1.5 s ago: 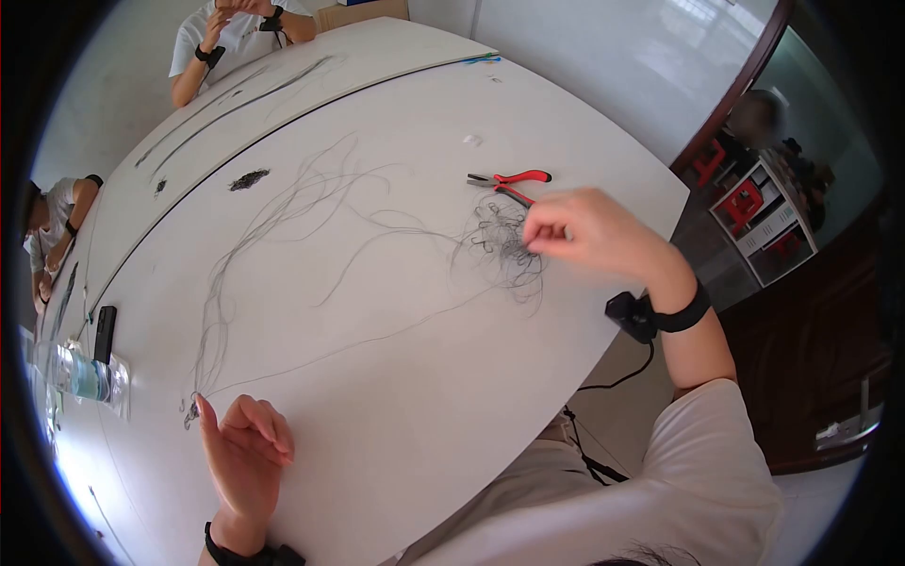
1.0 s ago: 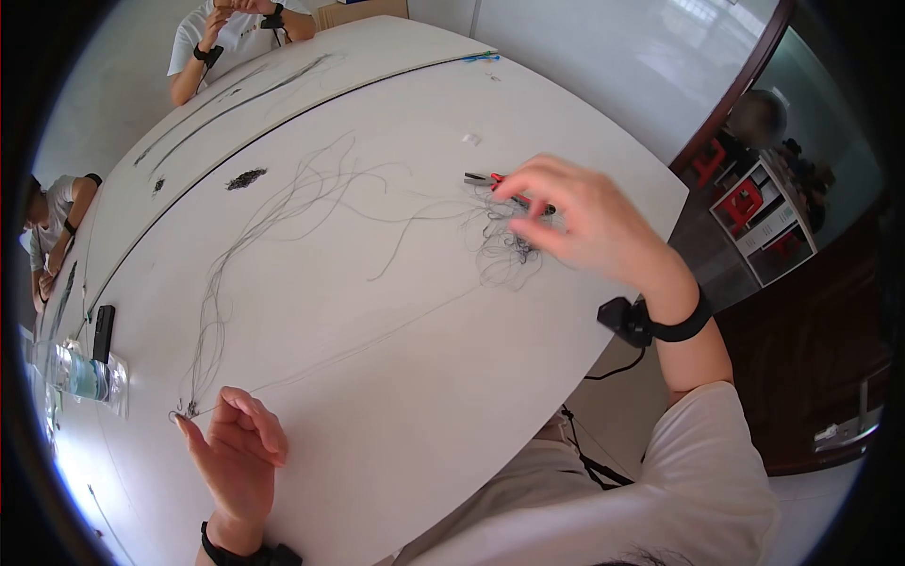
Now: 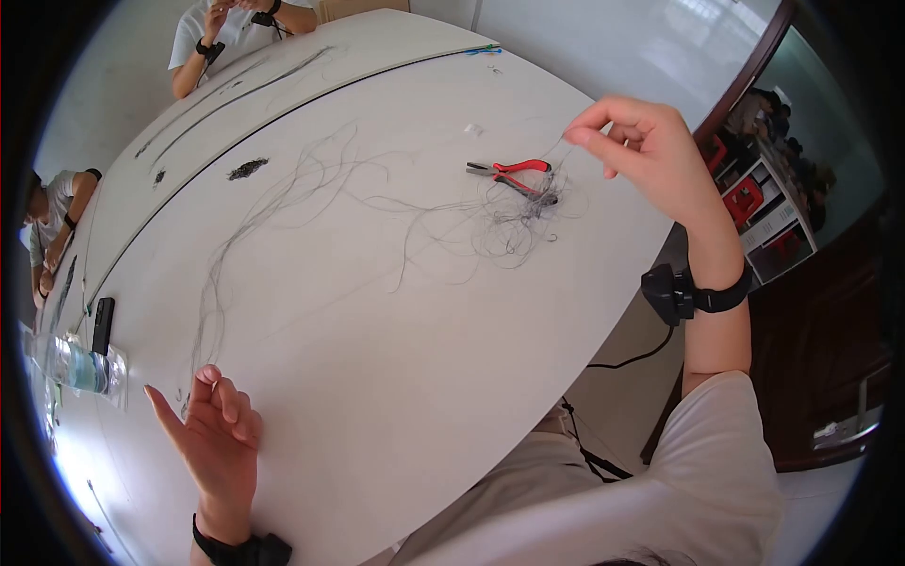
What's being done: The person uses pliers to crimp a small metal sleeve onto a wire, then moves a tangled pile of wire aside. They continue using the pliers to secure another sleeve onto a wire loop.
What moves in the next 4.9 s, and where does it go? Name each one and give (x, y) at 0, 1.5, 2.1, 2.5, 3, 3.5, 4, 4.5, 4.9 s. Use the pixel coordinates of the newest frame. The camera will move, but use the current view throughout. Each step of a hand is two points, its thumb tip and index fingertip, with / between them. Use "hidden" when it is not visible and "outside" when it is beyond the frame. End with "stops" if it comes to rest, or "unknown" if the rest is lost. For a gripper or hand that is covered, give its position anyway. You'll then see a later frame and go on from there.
red and black pliers: (506, 173) (506, 173) (506, 173) (506, 173) (506, 173) (500, 175) (549, 66) (366, 192) (374, 212)
thin wire with hook and sleeve: (382, 277) (403, 381) (362, 389) (369, 378) (376, 362) (373, 367) (379, 368) (373, 374) (376, 402)
left hand: (153, 376)/(210, 377) (299, 282)/(362, 327) (342, 325)/(358, 334) (301, 301)/(311, 307) (318, 308)/(318, 315) (328, 311)/(326, 323) (333, 312)/(328, 323) (323, 308)/(325, 319) (335, 314)/(333, 324)
right hand: (593, 118)/(588, 121) (330, 298)/(330, 300) (331, 296)/(331, 298) (347, 289)/(344, 285) (406, 225)/(401, 213) (489, 174)/(492, 161) (558, 53)/(550, 50) (372, 164)/(338, 179) (395, 168)/(357, 183)

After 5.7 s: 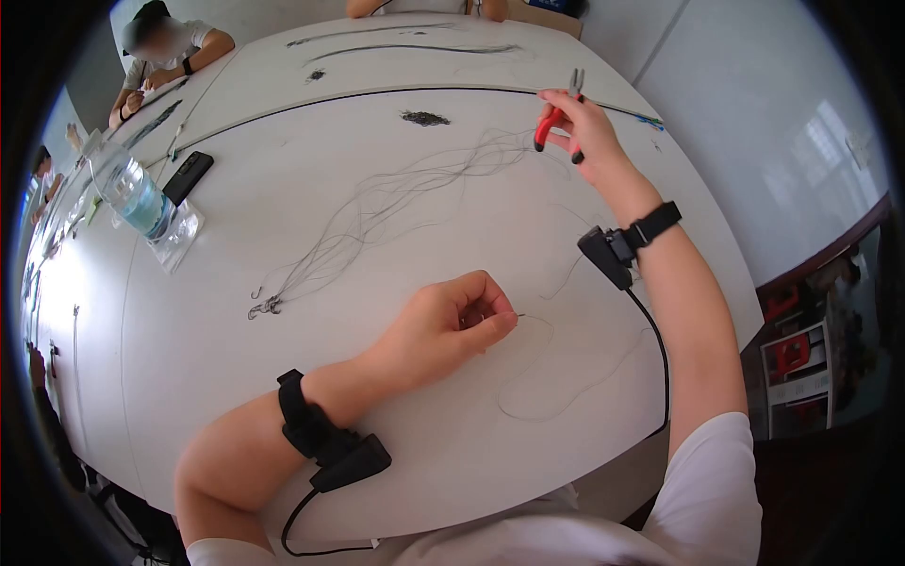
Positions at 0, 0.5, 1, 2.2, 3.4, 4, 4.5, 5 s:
red and black pliers: (563, 110) (611, 184) (589, 272) (571, 296) (569, 293) (574, 286) stops
thin wire with hook and sleeve: (501, 403) (499, 405) (504, 398) (505, 396) (509, 390) (511, 387) stops
left hand: (510, 321)/(499, 322) (510, 325)/(498, 328) (509, 307)/(496, 315) (504, 312)/(496, 322) (503, 305)/(495, 318) (504, 302)/(496, 313) (498, 296)/(498, 308) (498, 290)/(494, 309)
right hand: (546, 95)/(542, 105) (590, 187)/(583, 190) (583, 276)/(587, 259) (571, 304)/(565, 273) (568, 303)/(567, 277) (567, 297)/(569, 270) stops

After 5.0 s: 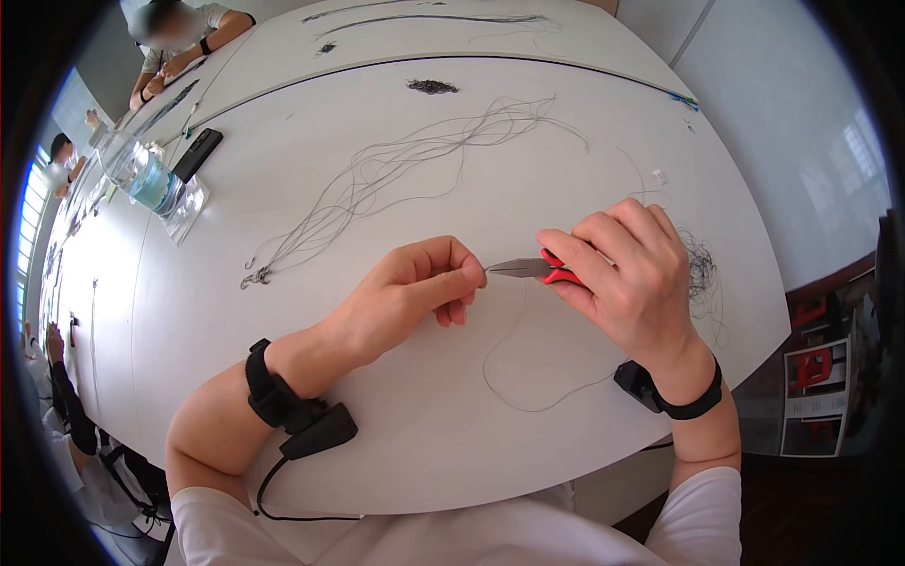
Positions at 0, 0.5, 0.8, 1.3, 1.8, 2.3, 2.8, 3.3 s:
red and black pliers: (553, 267) (552, 273) (552, 277) (579, 243) (524, 277) (512, 288) (517, 284) (532, 258)
left hand: (474, 269)/(472, 290) (482, 278)/(476, 297) (474, 287)/(473, 300) (488, 283)/(482, 290) (489, 291)/(482, 291) (484, 286)/(487, 274) (488, 299)/(474, 263) (491, 287)/(491, 295)
right hand: (560, 275)/(559, 250) (559, 283)/(560, 258) (557, 289)/(559, 262) (556, 276)/(558, 252) (518, 298)/(520, 284) (510, 303)/(513, 284) (515, 293)/(517, 275) (520, 279)/(519, 277)

